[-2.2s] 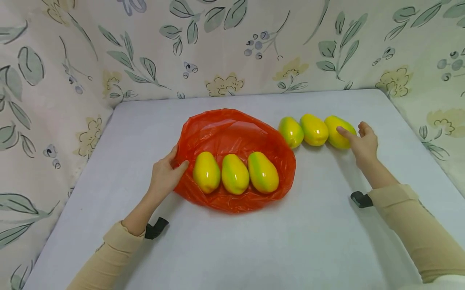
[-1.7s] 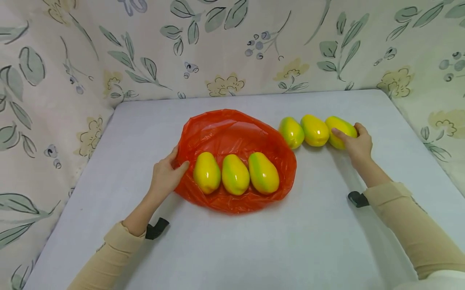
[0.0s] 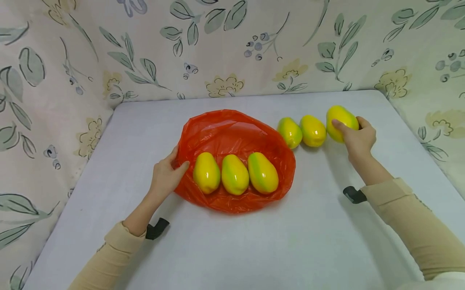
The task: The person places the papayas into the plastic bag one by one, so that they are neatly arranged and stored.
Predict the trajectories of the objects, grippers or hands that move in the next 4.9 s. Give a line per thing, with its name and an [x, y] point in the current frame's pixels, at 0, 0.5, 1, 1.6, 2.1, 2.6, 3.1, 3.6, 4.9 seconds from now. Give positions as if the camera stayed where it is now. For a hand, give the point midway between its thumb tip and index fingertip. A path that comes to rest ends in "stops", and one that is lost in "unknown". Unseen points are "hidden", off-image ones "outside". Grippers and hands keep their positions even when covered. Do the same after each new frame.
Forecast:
yellow-green papaya: [341, 123] [334, 117] [310, 117] [258, 134] [230, 143] [217, 142] [216, 138] [213, 137] [206, 141]
right hand: [350, 116] [340, 109] [316, 110] [264, 127] [232, 136] [217, 135] [218, 130] [217, 129] [212, 129]

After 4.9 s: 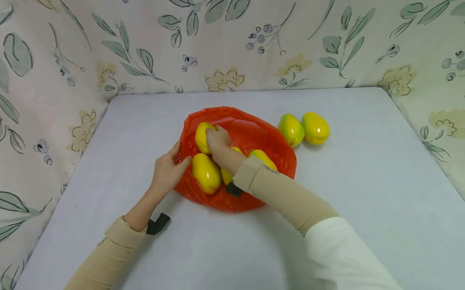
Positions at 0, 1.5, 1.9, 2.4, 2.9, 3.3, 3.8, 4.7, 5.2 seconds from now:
right hand: [212, 125] [203, 135] [206, 132] [221, 126] [246, 119] [259, 118] [297, 98] [328, 116] [325, 120]

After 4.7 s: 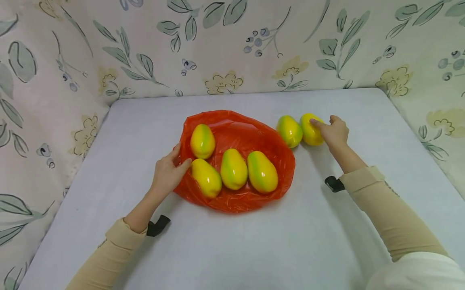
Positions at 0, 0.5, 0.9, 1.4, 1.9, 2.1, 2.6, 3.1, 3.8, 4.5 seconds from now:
yellow papaya: [312, 130] [313, 130] [312, 130] [314, 129] [314, 120] [312, 117] [307, 109] [288, 106] [251, 119] [230, 134]
right hand: [325, 117] [323, 121] [320, 122] [323, 121] [322, 112] [320, 108] [314, 100] [294, 96] [256, 110] [232, 123]

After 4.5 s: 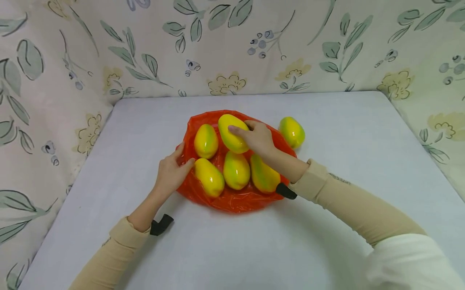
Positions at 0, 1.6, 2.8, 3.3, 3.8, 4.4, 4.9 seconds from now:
right hand: [236, 124] [234, 121] [234, 133] [233, 134] [233, 128] [239, 130] [248, 133]

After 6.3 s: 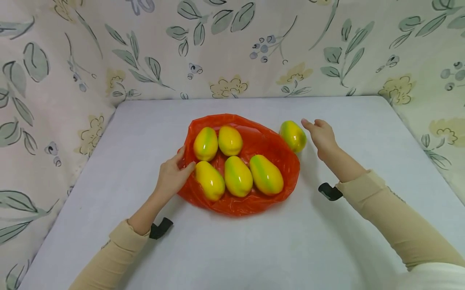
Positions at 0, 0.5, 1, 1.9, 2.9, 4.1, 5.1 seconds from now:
greenish-yellow papaya: [293, 136] [293, 136] [291, 137] [296, 132] [282, 124] [254, 143] [255, 138]
right hand: [311, 119] [305, 125] [299, 130] [303, 127] [286, 118] [256, 137] [260, 130]

